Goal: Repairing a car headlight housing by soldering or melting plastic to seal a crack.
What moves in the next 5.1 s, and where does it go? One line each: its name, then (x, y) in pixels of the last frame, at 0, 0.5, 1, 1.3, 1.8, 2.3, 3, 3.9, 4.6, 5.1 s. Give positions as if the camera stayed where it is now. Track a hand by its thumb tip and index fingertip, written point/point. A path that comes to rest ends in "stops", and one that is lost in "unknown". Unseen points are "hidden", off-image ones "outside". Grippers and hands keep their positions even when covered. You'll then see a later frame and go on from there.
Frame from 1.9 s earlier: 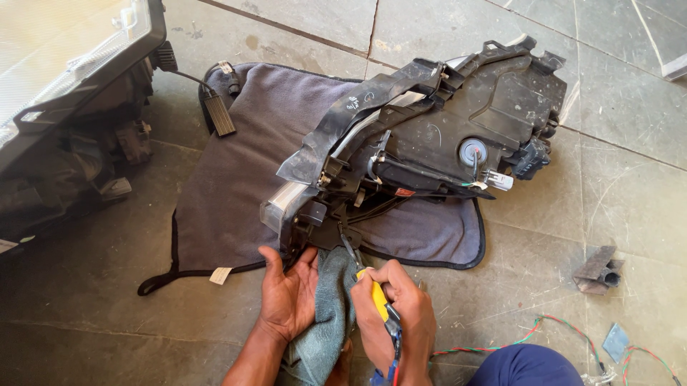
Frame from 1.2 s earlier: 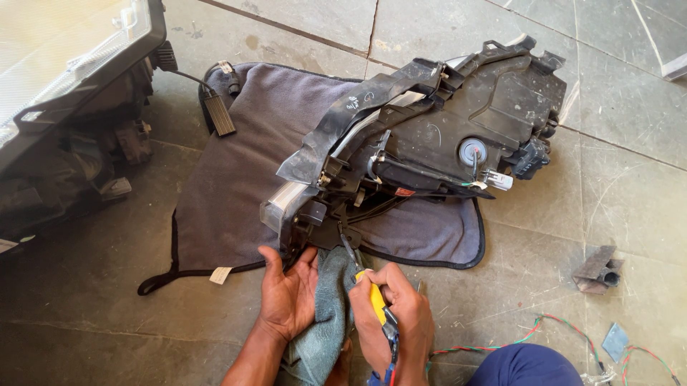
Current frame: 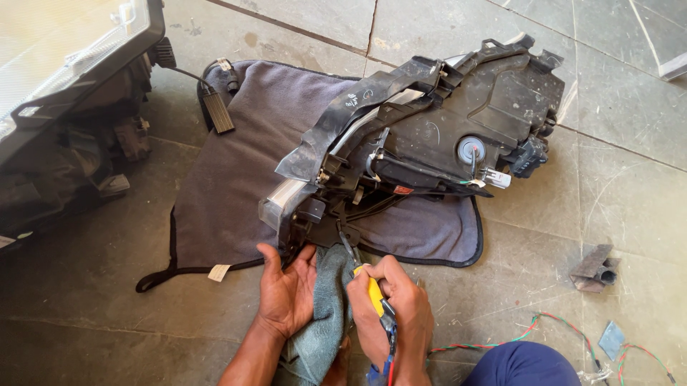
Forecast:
right hand: (359, 271)/(368, 286) (359, 271)/(368, 286) (364, 270)/(368, 283) (362, 269)/(368, 283) (361, 268)/(368, 280) (363, 267)/(365, 271) (356, 266)/(364, 278) (349, 270)/(358, 283) (354, 272)/(361, 288) (350, 274)/(359, 290)

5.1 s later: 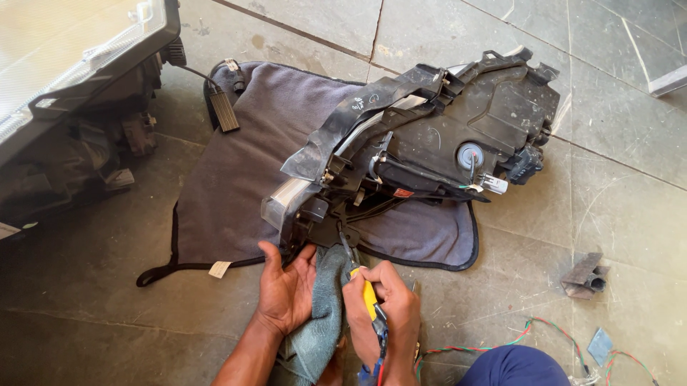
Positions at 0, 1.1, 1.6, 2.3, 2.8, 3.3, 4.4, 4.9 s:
yellow soldering iron: (368, 294) (366, 293) (362, 291) (384, 294) (383, 294) (361, 300) (391, 285) (410, 258)
right hand: (356, 273)/(363, 288) (353, 274)/(362, 283) (349, 272)/(358, 283) (371, 275)/(372, 274) (369, 273)/(368, 276) (348, 284)/(354, 282) (375, 274)/(374, 266) (391, 250)/(387, 245)

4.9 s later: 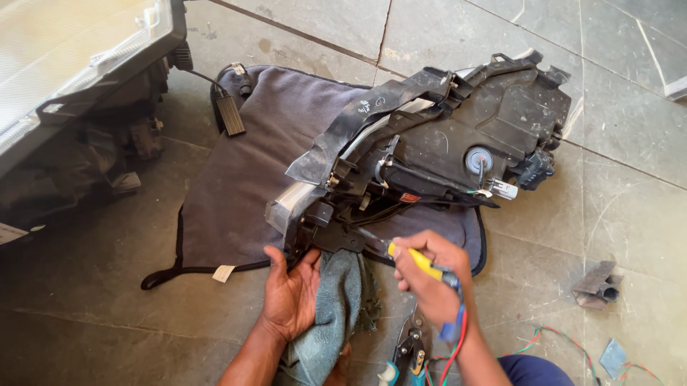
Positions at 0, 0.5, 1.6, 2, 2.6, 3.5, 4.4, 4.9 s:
yellow soldering iron: (418, 261) (422, 237) (419, 257) (422, 239) (415, 257) (427, 240) (428, 233) (415, 250)
right hand: (398, 252)/(394, 247) (408, 233)/(402, 234) (404, 260)/(400, 253) (406, 234)/(402, 233) (399, 256)/(395, 251) (413, 235)/(406, 234) (413, 228)/(407, 227) (401, 251)/(397, 244)

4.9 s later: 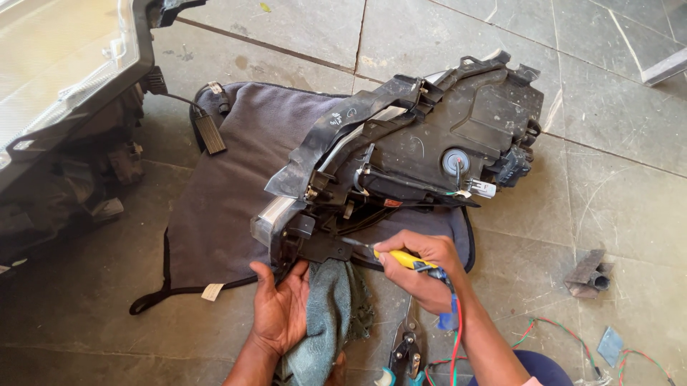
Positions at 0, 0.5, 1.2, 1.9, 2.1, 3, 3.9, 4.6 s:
yellow soldering iron: (399, 257) (413, 259) (664, 326) (601, 290) stops
teal rag: (330, 320) (333, 317) (335, 316) (336, 315) (329, 315) (326, 292) (327, 300) (324, 289)
right hand: (384, 259)/(380, 253) (394, 256)/(392, 255) (648, 309)/(648, 310) (527, 333)/(517, 320) (348, 325)/(353, 314) (334, 237)/(339, 231) (322, 244)/(347, 237) (323, 243)/(350, 235)

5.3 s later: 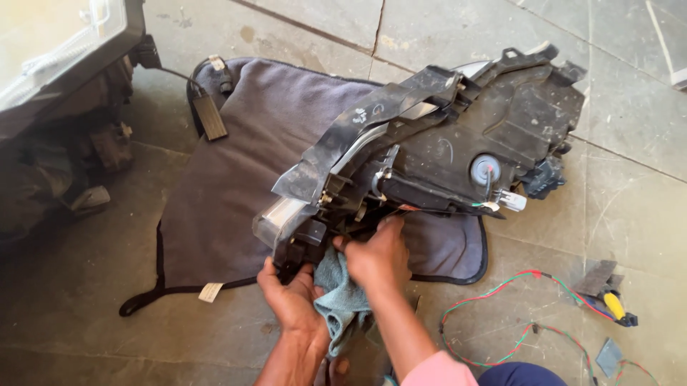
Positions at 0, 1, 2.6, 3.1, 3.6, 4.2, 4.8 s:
teal rag: (340, 298) (333, 314) (333, 314) (298, 328) (290, 323) hidden hidden
black headlight housing: (427, 155) (433, 153) (433, 153) (433, 153) (433, 153) (441, 154) (431, 158)
right hand: (339, 238)/(381, 222) (387, 342)/(383, 334) (378, 346)/(373, 340) (321, 361)/(329, 338) unknown

